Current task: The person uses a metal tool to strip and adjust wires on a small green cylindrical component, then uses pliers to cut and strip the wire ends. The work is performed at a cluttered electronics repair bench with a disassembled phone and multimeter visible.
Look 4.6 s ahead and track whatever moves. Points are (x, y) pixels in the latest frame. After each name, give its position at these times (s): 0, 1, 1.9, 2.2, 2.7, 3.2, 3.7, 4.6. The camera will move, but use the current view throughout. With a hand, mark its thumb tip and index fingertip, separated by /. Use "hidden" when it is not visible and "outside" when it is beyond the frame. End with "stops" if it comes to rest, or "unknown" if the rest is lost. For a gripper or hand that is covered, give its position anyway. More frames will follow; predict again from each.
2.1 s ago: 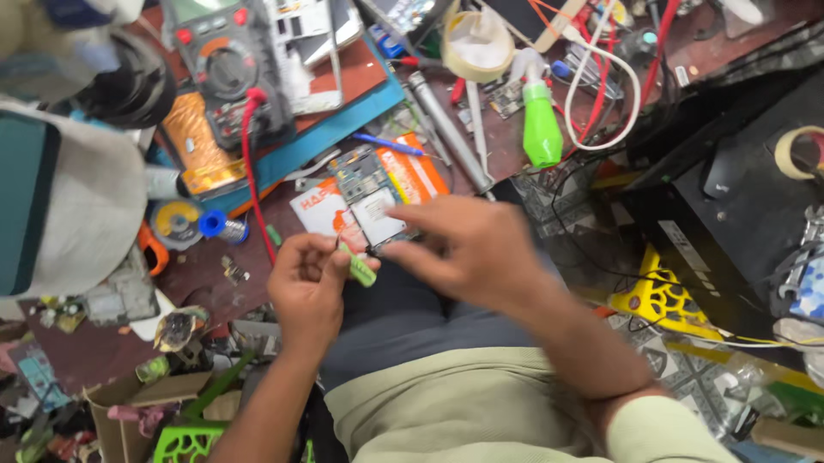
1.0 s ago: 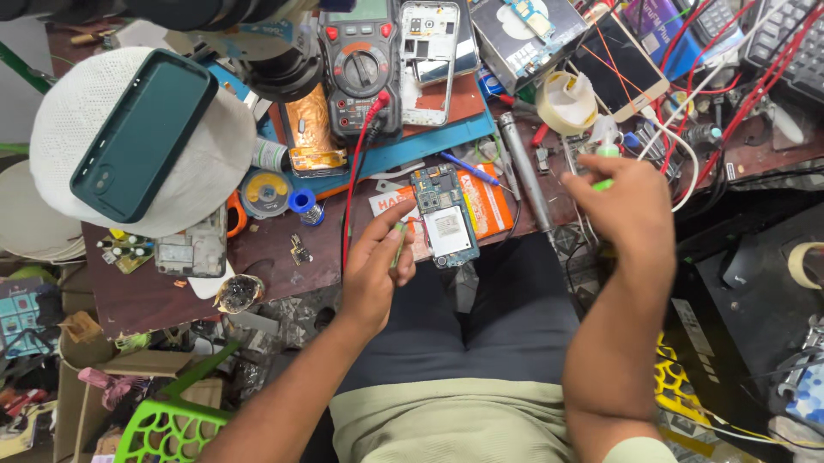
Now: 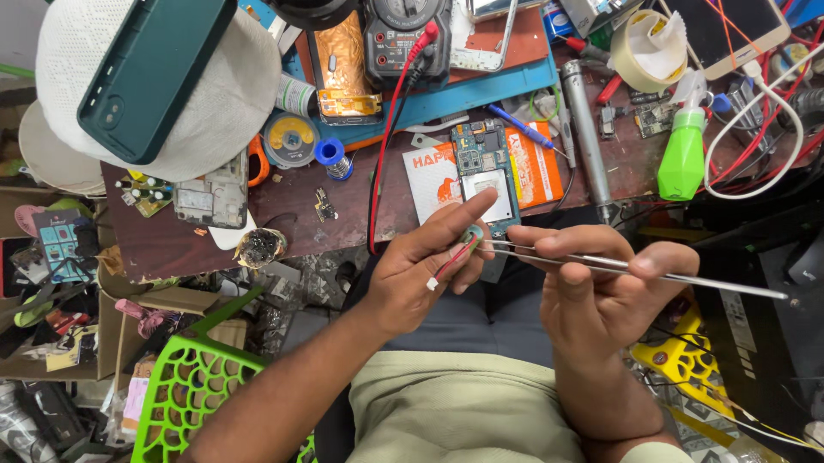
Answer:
small green cylindrical battery with wires: (471, 237) (456, 234) hidden hidden (476, 223) (506, 231) (495, 228) (496, 237)
curved metal tweezers: (637, 269) (608, 229) (564, 185) (642, 195) (552, 215) (544, 245) (507, 269) (491, 286)
left hand: (461, 248)/(489, 197) (470, 239)/(442, 156) (481, 257)/(515, 215) (471, 240)/(485, 197) (472, 232)/(463, 197) (493, 245)/(496, 216) (476, 235)/(477, 220) (476, 255)/(477, 236)
right hand: (578, 269)/(629, 261) (561, 233)/(561, 212) (562, 191)/(540, 198) (664, 169)/(632, 187) (487, 260)/(499, 227) (485, 240)/(497, 220) (511, 229)/(505, 211) (503, 239)/(501, 223)

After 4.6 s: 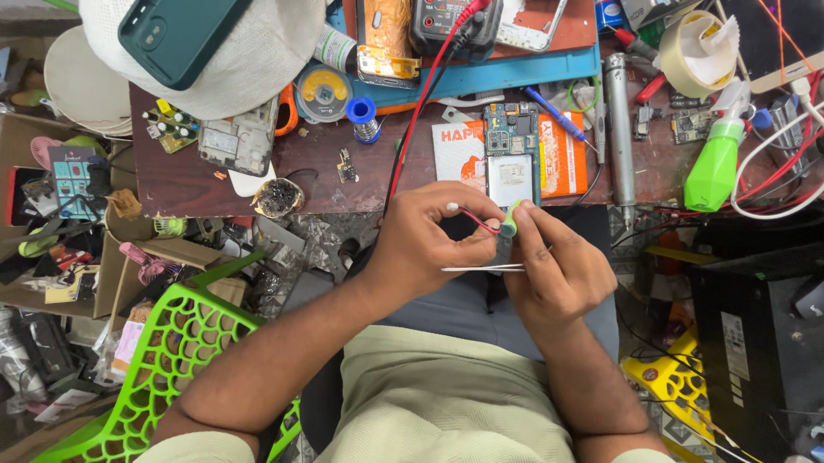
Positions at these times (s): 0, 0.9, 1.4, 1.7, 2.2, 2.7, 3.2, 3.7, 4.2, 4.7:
small green cylindrical battery with wires: (511, 221) (518, 234) (479, 235) (502, 237) (503, 248) (505, 221) (504, 228) (511, 243) (522, 241) (503, 244)
curved metal tweezers: (500, 268) (510, 290) (465, 280) (496, 276) (549, 237) (526, 242) (513, 257) (561, 210) (574, 218) (535, 237)
left hand: (488, 237)/(492, 218) (491, 251)/(489, 234) (454, 241)/(457, 230) (489, 242)/(476, 229) (494, 237)/(488, 219) (492, 209)/(500, 204) (496, 209)/(491, 228) (489, 200)/(491, 222) (510, 228)/(518, 216) (490, 224)/(485, 224)
right hand: (517, 225)/(519, 207) (534, 232)/(533, 215) (505, 246)/(503, 218) (516, 252)/(508, 221) (505, 259)/(492, 235) (499, 235)/(502, 204) (493, 239)/(504, 217) (535, 239)/(500, 247) (542, 234)/(507, 224) (513, 253)/(493, 245)

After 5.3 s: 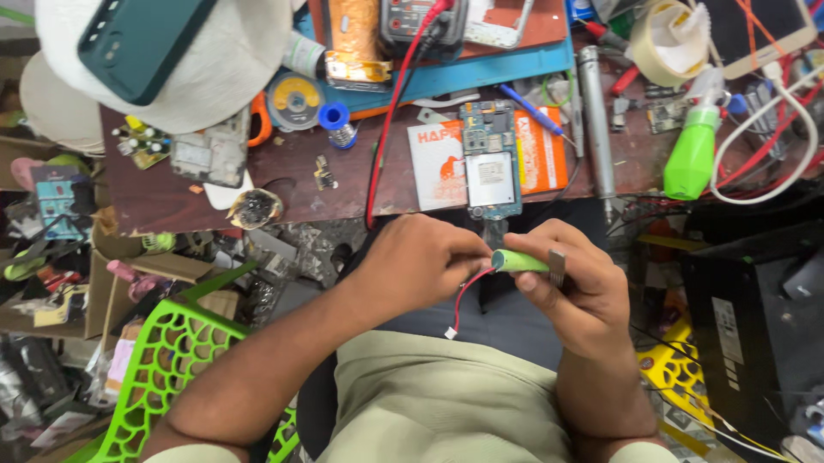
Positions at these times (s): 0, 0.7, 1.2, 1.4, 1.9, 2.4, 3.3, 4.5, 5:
small green cylindrical battery with wires: (519, 262) (511, 238) (501, 234) (492, 231) (519, 217) (508, 216) (513, 277) (517, 234) (514, 229)
curved metal tweezers: (556, 269) (543, 263) (528, 261) (498, 256) (556, 261) (583, 223) (536, 246) (550, 233) (549, 226)
left hand: (483, 265)/(491, 246) (486, 241)/(477, 229) (481, 226)/(465, 215) (483, 230)/(462, 209) (510, 260)/(492, 256) (468, 228)/(480, 204) (478, 291)/(468, 290) (498, 273)/(479, 259) (481, 257)/(466, 256)
right hand: (518, 277)/(511, 239) (509, 253)/(517, 217) (497, 247)/(511, 216) (495, 247)/(503, 208) (511, 223)/(521, 192) (529, 223)/(517, 200) (517, 257)/(498, 201) (499, 241)/(505, 226) (501, 231)/(506, 218)

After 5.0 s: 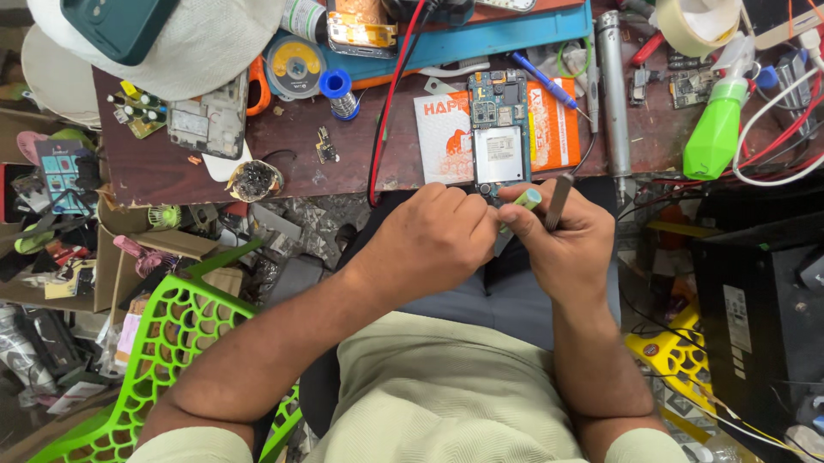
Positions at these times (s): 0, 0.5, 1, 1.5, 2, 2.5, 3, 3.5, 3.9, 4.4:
small green cylindrical battery with wires: (520, 208) (519, 226) (532, 196) (528, 197) (502, 214) (498, 215) (478, 231) (518, 216) (511, 211) (505, 210)
curved metal tweezers: (558, 206) (580, 192) (610, 170) (574, 164) (567, 190) (568, 215) (544, 251) (593, 262) (562, 260) (532, 210)
left hand: (485, 237)/(470, 235) (487, 247)/(468, 244) (516, 232)/(508, 192) (492, 219)/(500, 200) (479, 194)/(473, 198) (474, 191)/(471, 193) (462, 158)/(459, 173) (507, 234)/(512, 206) (493, 228)/(500, 213) (476, 207)/(471, 207)
right hand: (507, 210)/(512, 197) (532, 223)/(512, 188) (558, 193)/(545, 159) (523, 201)/(515, 174) (494, 226)/(503, 180) (495, 229)/(503, 192) (481, 240)/(486, 220) (517, 219)/(528, 212) (513, 219)/(519, 206) (500, 217)/(499, 202)

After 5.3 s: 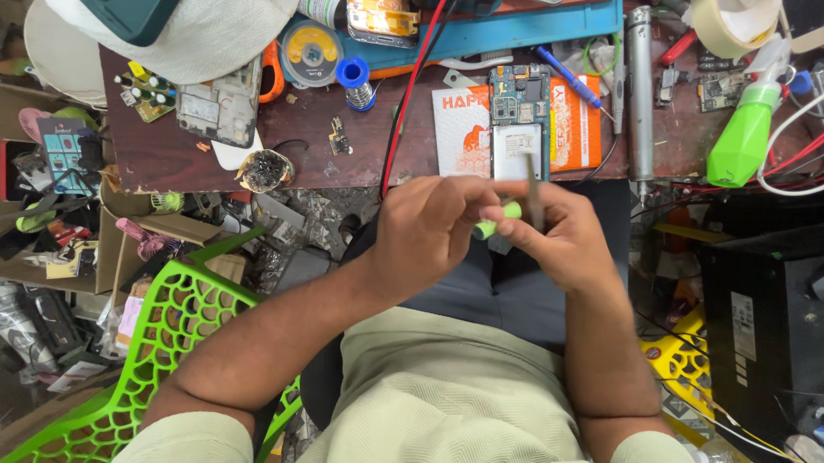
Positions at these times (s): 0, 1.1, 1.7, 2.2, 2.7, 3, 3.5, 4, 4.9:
small green cylindrical battery with wires: (497, 220) (574, 230) (479, 179) (496, 212) (502, 226) (504, 225) (498, 222) (493, 200) (495, 217)
curved metal tweezers: (533, 195) (643, 263) (703, 205) (685, 225) (668, 235) (667, 235) (650, 211) (681, 243) (634, 203)
left hand: (487, 195)/(482, 187) (484, 247)/(519, 247) (490, 196)/(493, 164) (490, 186)/(529, 192) (503, 202)/(539, 202) (508, 204)/(542, 199) (510, 197)/(536, 206) (497, 170)/(528, 186) (508, 191)/(529, 206)
right hand: (497, 224)/(491, 208) (558, 234)/(587, 213) (714, 204)/(636, 200) (611, 232)/(650, 213) (582, 239)/(628, 226) (580, 233)/(629, 225) (577, 226)/(614, 209) (583, 247)/(632, 227) (569, 214)/(603, 200)

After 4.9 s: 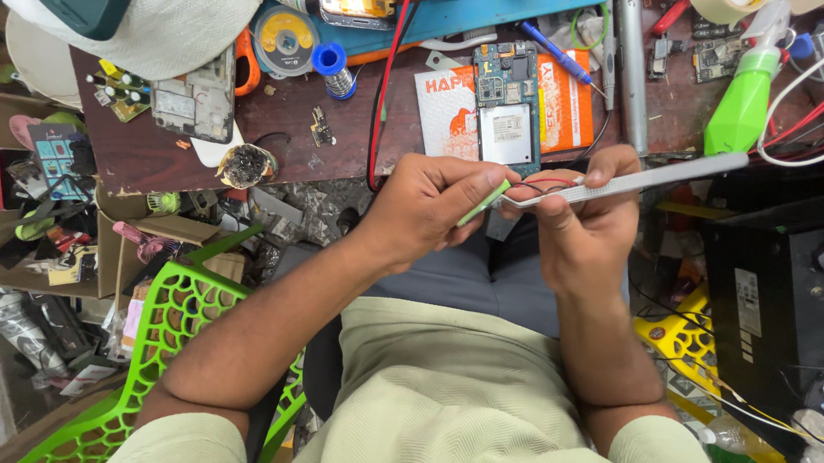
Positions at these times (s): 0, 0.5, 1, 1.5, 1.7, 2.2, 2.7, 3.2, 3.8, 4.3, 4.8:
small green cylindrical battery with wires: (483, 203) (484, 188) (504, 195) (509, 197) (510, 192) (506, 203) (509, 216) (522, 203) (521, 189) (506, 178) (483, 197)
curved metal tweezers: (624, 183) (663, 181) (659, 180) (642, 211) (645, 251) (636, 280) (654, 280) (649, 172) (617, 155) (593, 148) (618, 156)
left hand: (494, 175)/(517, 190) (484, 158)/(516, 163) (512, 218)/(510, 181) (494, 205)/(495, 186) (503, 207)/(495, 192) (496, 202)/(485, 187) (497, 209)/(486, 195) (510, 218)/(522, 192) (501, 198)/(497, 186) (486, 179)/(483, 169) (486, 168)/(487, 164)
right hand: (557, 196)/(594, 181) (599, 196)/(629, 181) (528, 198)/(585, 195) (519, 204)/(577, 209) (517, 207)/(579, 225) (517, 211)/(576, 227) (523, 217)/(584, 229) (538, 205)/(594, 180) (527, 197)/(570, 178) (550, 178)/(558, 177) (592, 167)/(575, 180)

